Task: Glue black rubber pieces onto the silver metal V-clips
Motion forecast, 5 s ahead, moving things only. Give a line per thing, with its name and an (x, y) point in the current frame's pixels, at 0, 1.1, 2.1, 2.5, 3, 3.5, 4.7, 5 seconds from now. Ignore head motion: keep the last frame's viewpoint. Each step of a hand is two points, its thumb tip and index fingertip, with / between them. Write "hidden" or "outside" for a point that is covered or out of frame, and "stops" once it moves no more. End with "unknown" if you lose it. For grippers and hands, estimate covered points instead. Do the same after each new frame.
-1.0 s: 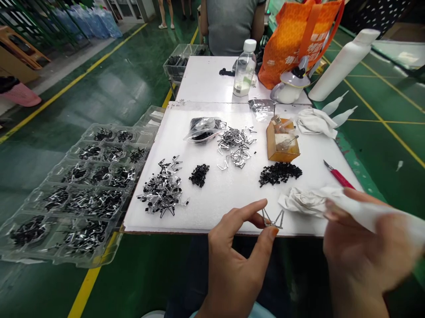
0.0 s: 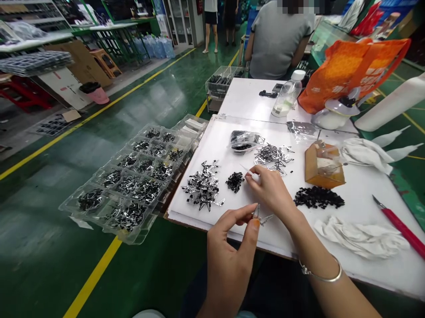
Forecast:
white glue squeeze bottle: (254, 177) (356, 248) (364, 254) (363, 256) (372, 266) stops
silver metal V-clip: (261, 218) (293, 220) (310, 231) (316, 234) (321, 238) (328, 242) (332, 244) (332, 244)
small black rubber piece: hidden (340, 234) (343, 236) (340, 239) (330, 246) stops
left hand: (255, 218)/(261, 206) (290, 225)/(295, 217) (300, 235)/(312, 231) (305, 238)/(316, 234) (311, 241)/(326, 238) (312, 243)/(328, 237) (329, 249)/(335, 249) (328, 247)/(336, 249)
right hand: (248, 176)/(248, 179) (338, 235)/(334, 231) (338, 234)/(339, 236) (336, 234)/(338, 236) (326, 243)/(333, 248) (325, 242)/(331, 249) (331, 244)/(336, 250) (327, 244)/(340, 252)

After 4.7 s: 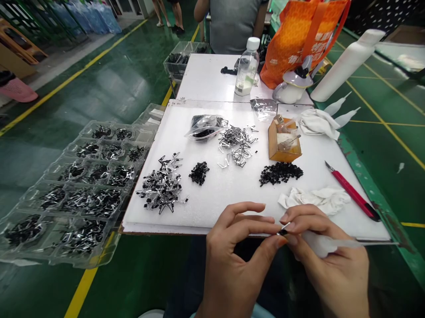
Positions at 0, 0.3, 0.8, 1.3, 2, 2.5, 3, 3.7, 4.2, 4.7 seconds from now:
white glue squeeze bottle: (321, 245) (320, 242) (319, 240) (326, 197) (338, 205) (350, 214) (349, 141) (304, 181) (301, 183) (305, 183)
silver metal V-clip: (284, 229) (284, 228) (283, 228) (274, 226) (260, 224) (259, 218) (258, 215) (267, 227) (266, 229) (263, 223)
small black rubber piece: (283, 232) (282, 232) (281, 231) (269, 224) (254, 217) (254, 212) (252, 208) (258, 215) (255, 218) (252, 219)
left hand: (281, 234)/(285, 234) (280, 233)/(286, 235) (276, 232)/(281, 232) (268, 224)/(268, 223) (259, 213)/(255, 216) (254, 211)/(255, 213) (254, 208)/(252, 210) (269, 215)/(270, 201) (268, 218)/(268, 203) (268, 220)/(255, 201)
right hand: (283, 228)/(287, 234) (280, 228)/(292, 235) (280, 224)/(289, 232) (319, 172)/(307, 170) unknown

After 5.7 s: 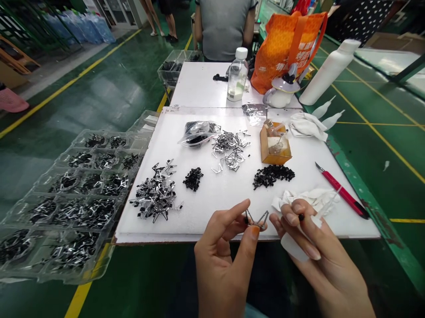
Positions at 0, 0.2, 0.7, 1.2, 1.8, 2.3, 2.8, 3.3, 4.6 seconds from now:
white glue squeeze bottle: (302, 238) (297, 240) (302, 240) (305, 240) (304, 236) (304, 235) (304, 237) (307, 149) hidden
silver metal V-clip: (256, 222) (262, 224) (265, 225) (270, 227) (271, 225) (272, 223) (270, 223) (246, 216) (248, 219)
small black rubber piece: (246, 220) (252, 223) (257, 228) (261, 231) hidden hidden hidden (238, 218) (241, 222)
small black rubber piece: (301, 217) (293, 219) (286, 223) (276, 230) (274, 226) (273, 224) (264, 219) (256, 214) (257, 217)
left hand: (254, 223)/(250, 203) (258, 227)/(257, 207) (257, 231)/(262, 213) (261, 235)/(270, 216) (261, 235)/(272, 215) (260, 235)/(273, 217) (259, 233)/(271, 214) (251, 215)/(239, 202) (248, 222)/(242, 207)
right hand: (301, 212)/(295, 212) (292, 217)/(287, 214) (281, 220)/(284, 224) (274, 231)/(278, 231) (271, 224)/(276, 226) (270, 224)/(278, 222) (271, 221)/(279, 217) (280, 143)/(283, 136) unknown

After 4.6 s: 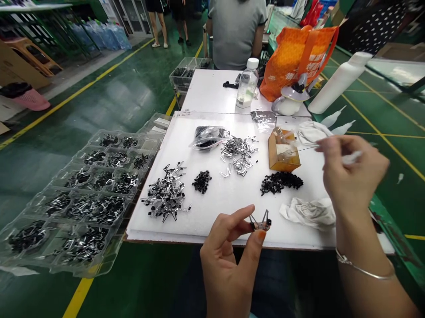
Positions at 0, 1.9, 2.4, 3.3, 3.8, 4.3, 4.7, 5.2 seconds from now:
white glue squeeze bottle: hidden hidden hidden (364, 245) (358, 246) (360, 249) (369, 262) (354, 260)
silver metal V-clip: (260, 223) (162, 204) hidden hidden hidden hidden hidden hidden
crumpled white cloth: (309, 213) (309, 213) (309, 213) (336, 210) (337, 216) (335, 216) (328, 208) (335, 225)
left hand: (259, 225)/(254, 211) (168, 202)/(167, 193) (159, 208)/(157, 203) (322, 204)/(332, 207) (346, 198)/(332, 209) (336, 200)/(330, 202) (328, 193)/(317, 192) (349, 207)/(327, 208)

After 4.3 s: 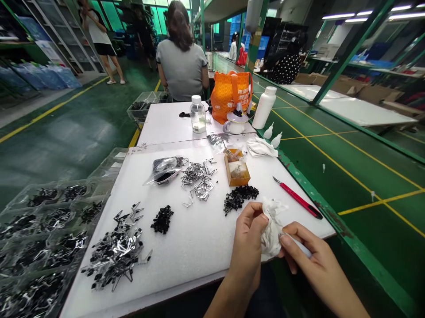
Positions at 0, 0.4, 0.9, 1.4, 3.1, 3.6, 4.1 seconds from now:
white glue squeeze bottle: (302, 250) (305, 263) (295, 267) (289, 274) (303, 209) (192, 205) (194, 208)
crumpled white cloth: (272, 228) (261, 224) (262, 243) (236, 241) (275, 213) (271, 227) (271, 227)
left hand: (272, 212)/(270, 214) (262, 209)/(257, 209) (270, 222)/(265, 223) (230, 208)/(227, 211) unknown
right hand: (278, 234)/(281, 251) (292, 236)/(282, 253) (279, 239)/(269, 260) (270, 245)/(265, 269) (284, 194)/(277, 195) (193, 208)/(187, 204) (190, 212)/(191, 208)

